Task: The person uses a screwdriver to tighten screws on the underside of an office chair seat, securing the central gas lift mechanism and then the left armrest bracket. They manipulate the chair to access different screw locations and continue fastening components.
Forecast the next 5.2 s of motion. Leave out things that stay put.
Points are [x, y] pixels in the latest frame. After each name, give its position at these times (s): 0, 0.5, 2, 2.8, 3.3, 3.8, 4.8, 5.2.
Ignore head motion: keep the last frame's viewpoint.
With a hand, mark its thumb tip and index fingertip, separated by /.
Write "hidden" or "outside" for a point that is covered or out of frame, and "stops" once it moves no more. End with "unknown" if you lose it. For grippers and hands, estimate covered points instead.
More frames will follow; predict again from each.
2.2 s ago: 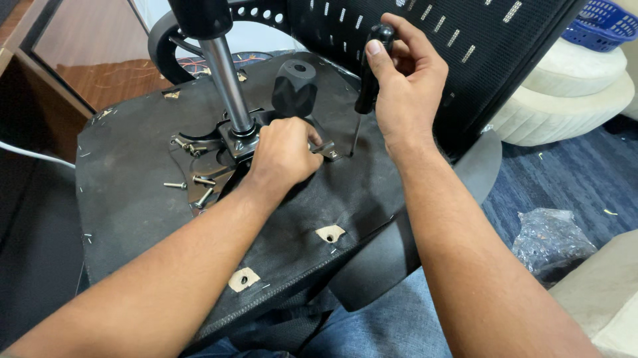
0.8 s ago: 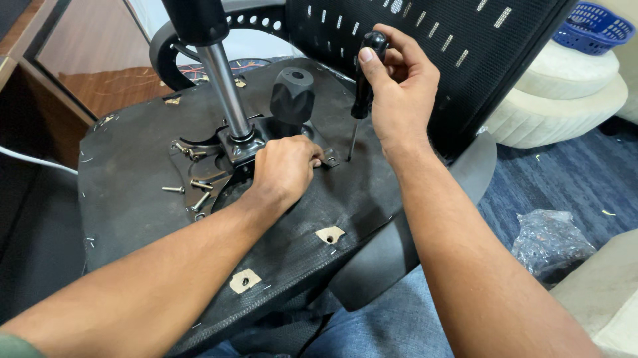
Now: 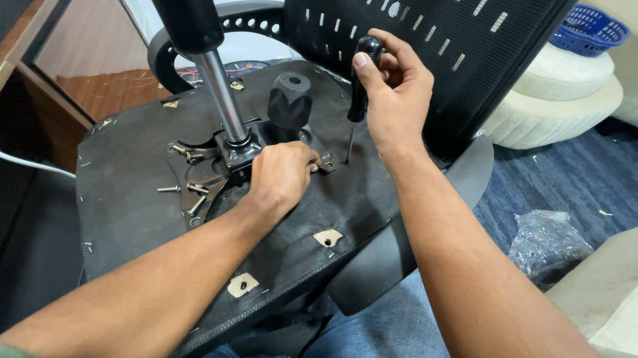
black-handled screwdriver: [359, 100] [356, 102] [365, 87] [420, 160] [422, 105] [337, 139] [299, 155] [292, 152]
black office chair with upturned seat: [245, 172] [245, 172] [256, 177] [248, 171] [246, 160] [262, 166] [289, 159] [292, 155]
left hand: [314, 166]/[319, 160] [315, 161]/[319, 157] [122, 221]/[83, 201] [123, 222]/[81, 210] [140, 219]/[89, 216] [201, 259]/[152, 261] [115, 190]/[78, 175] [135, 178]/[86, 165]
right hand: [356, 60]/[368, 33] [354, 63]/[365, 36] [374, 41]/[377, 39] [460, 112]/[474, 90] [469, 61]/[491, 56] [348, 77]/[365, 83] [281, 98]/[299, 77] [269, 103]/[289, 80]

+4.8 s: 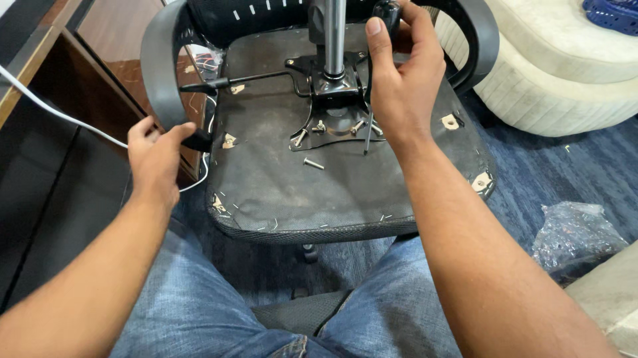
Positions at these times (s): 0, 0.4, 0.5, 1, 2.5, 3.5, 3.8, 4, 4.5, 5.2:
black-handled screwdriver: [377, 80] [370, 78] [369, 78] [342, 94] [270, 83] [271, 72] [270, 79] [266, 82] [258, 86] [219, 84]
black office chair with upturned seat: [337, 114] [339, 112] [341, 112] [343, 118] [335, 125] [339, 124] [332, 130] [330, 131] [331, 134] [336, 133]
left hand: [191, 124]/[156, 113] [204, 120]/[163, 105] [205, 119]/[163, 104] [201, 121]/[164, 110] [192, 126]/[162, 106] [194, 129]/[161, 114] [190, 127]/[162, 106] [189, 125]/[165, 103] [188, 123]/[165, 103] [220, 142]/[218, 131]
right hand: [372, 21]/[387, 4] [361, 25]/[376, 9] [357, 26]/[372, 8] [320, 38]/[334, 23] [262, 25]/[270, 17] [245, 30]/[257, 7] [241, 37]/[253, 18] [238, 39]/[252, 35] [226, 50]/[236, 40] [189, 60]/[205, 27]

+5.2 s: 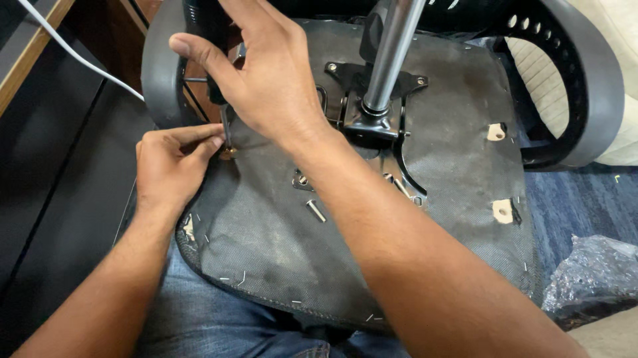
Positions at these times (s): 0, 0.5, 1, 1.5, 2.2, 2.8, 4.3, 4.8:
black-handled screwdriver: [214, 78] [204, 76] [203, 78] [191, 78] [181, 78] [181, 72] [172, 86] [186, 82]
left hand: [218, 136]/[219, 122] [221, 140]/[224, 126] [222, 143]/[223, 126] [226, 146]/[225, 130] [230, 146]/[223, 131] [227, 145]/[220, 133] [227, 145]/[217, 140] [228, 146]/[218, 139]
right hand: [171, 41]/outside [152, 47]/[189, 17] [156, 49]/[194, 37] [136, 27]/[159, 1] [122, 26]/outside [108, 9]/outside [118, 41]/outside [122, 50]/[126, 9]

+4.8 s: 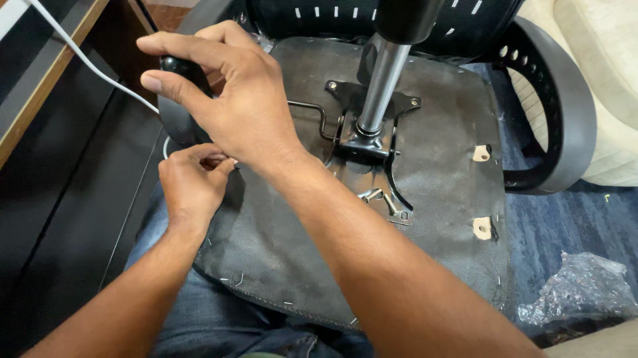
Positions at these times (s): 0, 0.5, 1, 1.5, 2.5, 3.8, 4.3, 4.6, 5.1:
right hand: [147, 84]/[151, 49] [162, 87]/[161, 46] [165, 80]/[143, 43] [171, 73]/[160, 35] [154, 58]/[136, 34] [169, 61]/[162, 31] [160, 83]/[155, 47] [180, 73]/[163, 47] [175, 67]/[152, 38]

